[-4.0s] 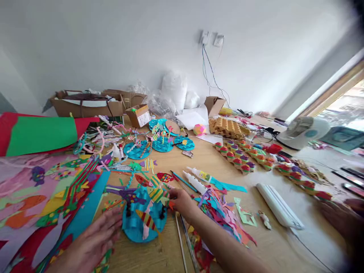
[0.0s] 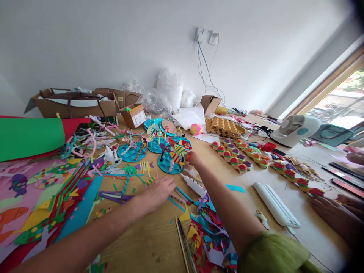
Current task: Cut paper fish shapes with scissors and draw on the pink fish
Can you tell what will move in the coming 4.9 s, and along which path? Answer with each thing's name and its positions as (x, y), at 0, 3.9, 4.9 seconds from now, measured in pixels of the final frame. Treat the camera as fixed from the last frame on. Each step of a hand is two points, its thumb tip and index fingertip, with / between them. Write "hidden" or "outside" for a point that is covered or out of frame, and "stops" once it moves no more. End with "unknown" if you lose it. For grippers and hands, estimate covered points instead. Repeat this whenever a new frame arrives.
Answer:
green paper fish on teal pipe cleaner: (130, 173) (9, 227) (144, 210)
left hand: (173, 194)/(177, 188) (16, 250)/(8, 233) (120, 248)/(125, 250)

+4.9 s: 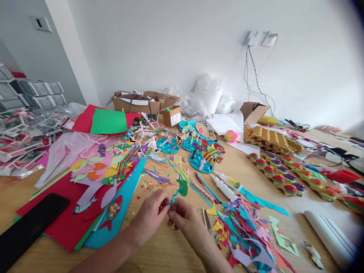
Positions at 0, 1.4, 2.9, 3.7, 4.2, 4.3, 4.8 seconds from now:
green paper fish on teal pipe cleaner: (181, 188) (165, 161) (119, 112) (122, 111) (126, 112) (134, 116) (142, 121)
left hand: (164, 206)/(168, 208) (154, 163)/(156, 165) (134, 132)/(130, 128) (136, 134)/(132, 129) (140, 136)/(137, 132) (144, 138)/(141, 135) (150, 142)/(147, 139)
right hand: (168, 213)/(168, 213) (186, 210)/(180, 211) (170, 164)/(172, 161) unknown

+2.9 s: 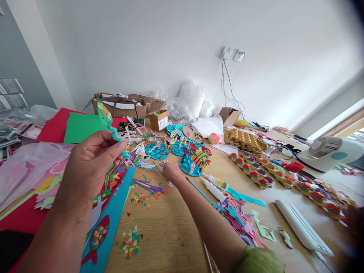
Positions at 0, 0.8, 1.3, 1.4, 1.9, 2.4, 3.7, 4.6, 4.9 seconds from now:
green paper fish on teal pipe cleaner: (107, 121) (111, 121) (115, 122) (125, 125) (134, 131) (127, 127) (125, 125) stops
left hand: (125, 144)/(121, 139) (129, 147)/(125, 142) (133, 148)/(129, 144) (137, 150)/(134, 146) (144, 153)/(141, 150) (139, 152)/(136, 149) stops

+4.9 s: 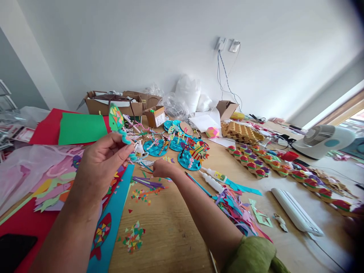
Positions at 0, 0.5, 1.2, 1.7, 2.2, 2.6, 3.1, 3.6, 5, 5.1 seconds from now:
bunch of purple paper strips: (148, 183) (144, 181) (143, 178) (149, 161) (142, 162) (147, 166) stops
right hand: (153, 175)/(154, 172) (145, 183)/(149, 177) (147, 180)/(149, 178) (153, 170)/(155, 169) (148, 165)/(149, 162) (154, 175)/(155, 172) (160, 187)/(150, 180) (151, 186)/(143, 185) (139, 187)/(136, 188) (140, 187)/(137, 188)

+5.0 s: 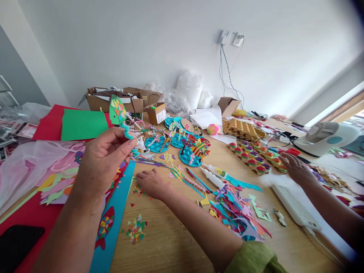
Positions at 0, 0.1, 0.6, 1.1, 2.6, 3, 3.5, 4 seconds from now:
green paper fish on teal pipe cleaner: (119, 115) (121, 117) (119, 115) (123, 117) (112, 113) (116, 115) (116, 115) (140, 128)
thin orange paper strip: hidden hidden hidden (156, 187) (153, 173) (150, 160) (148, 156) hidden
left hand: (136, 144)/(133, 139) (136, 145)/(133, 140) (136, 143)/(133, 139) (138, 145)/(134, 140) (131, 142)/(128, 136) (132, 142)/(130, 136) (132, 142)/(129, 135) (149, 148)/(145, 146)
right hand: (141, 182)/(138, 184) (142, 182)/(139, 184) (148, 182)/(142, 183) (168, 182)/(164, 183) (163, 176)/(164, 177) (159, 166)/(160, 165) (156, 160)/(156, 156) (151, 184)/(148, 179)

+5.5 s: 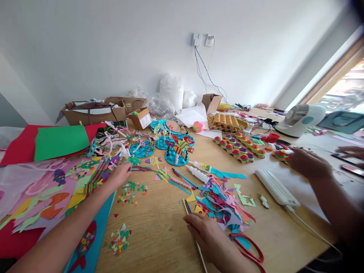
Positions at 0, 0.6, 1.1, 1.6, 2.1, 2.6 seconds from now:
red-handled scissors: (243, 246) (243, 246) (243, 246) (238, 245) (260, 262) outside
thin wooden stick: (195, 237) (195, 237) (195, 237) (195, 237) (204, 232) (205, 218)
left hand: (134, 172)/(134, 168) (147, 195)/(147, 202) (192, 255)/(204, 251) (188, 250)/(203, 249) (196, 241)/(207, 237) (189, 224)/(197, 229)
right hand: (191, 226)/(182, 227) (202, 258)/(201, 258) (207, 246)/(206, 247) (238, 249)/(236, 243) outside/(264, 264) outside

